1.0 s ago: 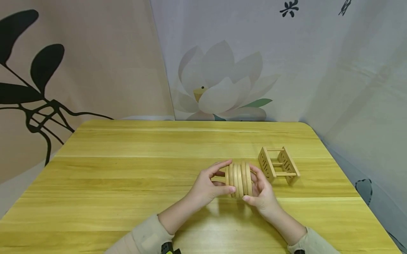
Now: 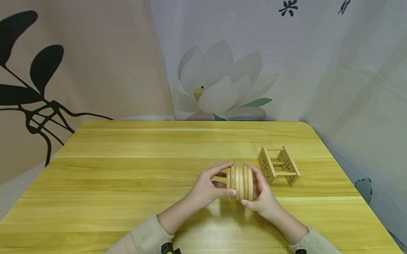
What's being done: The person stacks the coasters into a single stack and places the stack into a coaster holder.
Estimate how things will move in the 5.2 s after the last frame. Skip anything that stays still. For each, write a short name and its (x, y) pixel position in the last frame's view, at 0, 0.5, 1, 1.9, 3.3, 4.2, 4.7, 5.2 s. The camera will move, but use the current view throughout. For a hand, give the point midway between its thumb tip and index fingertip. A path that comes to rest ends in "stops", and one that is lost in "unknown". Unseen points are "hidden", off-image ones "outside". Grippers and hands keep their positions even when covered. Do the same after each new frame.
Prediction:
stack of round wooden coasters: (240, 182) (240, 183) (241, 184) (241, 185) (249, 181) (260, 173) (271, 168) (279, 162)
left hand: (232, 176) (233, 178) (232, 178) (233, 180) (241, 175) (253, 168) (264, 163) (273, 156)
right hand: (238, 181) (238, 184) (237, 185) (237, 185) (245, 180) (256, 173) (265, 168) (274, 162)

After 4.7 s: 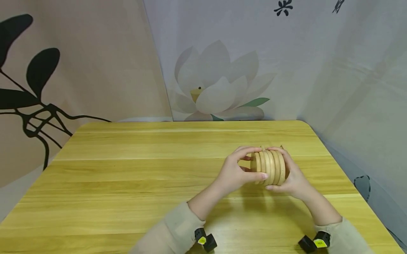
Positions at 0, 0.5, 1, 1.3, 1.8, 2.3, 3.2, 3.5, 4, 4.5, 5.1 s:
stack of round wooden coasters: (268, 167) (277, 161) (284, 154) (286, 152) (287, 151) (285, 152) (284, 155) (282, 156) (281, 158) stops
left hand: (261, 162) (270, 156) (277, 148) (279, 146) (281, 144) (280, 145) (279, 149) (279, 150) (276, 151) stops
right hand: (263, 167) (272, 161) (278, 154) (280, 151) (281, 150) (281, 151) (279, 154) (278, 155) stops

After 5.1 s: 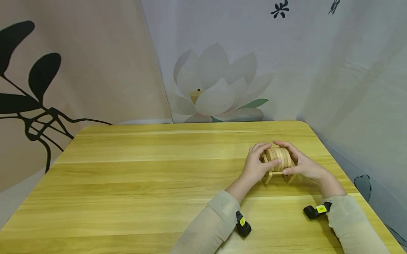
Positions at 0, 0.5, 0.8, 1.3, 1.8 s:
left hand: (272, 151) (273, 150) (273, 149) (268, 147) (249, 146)
right hand: (275, 155) (279, 153) (281, 151) (284, 145) (283, 139)

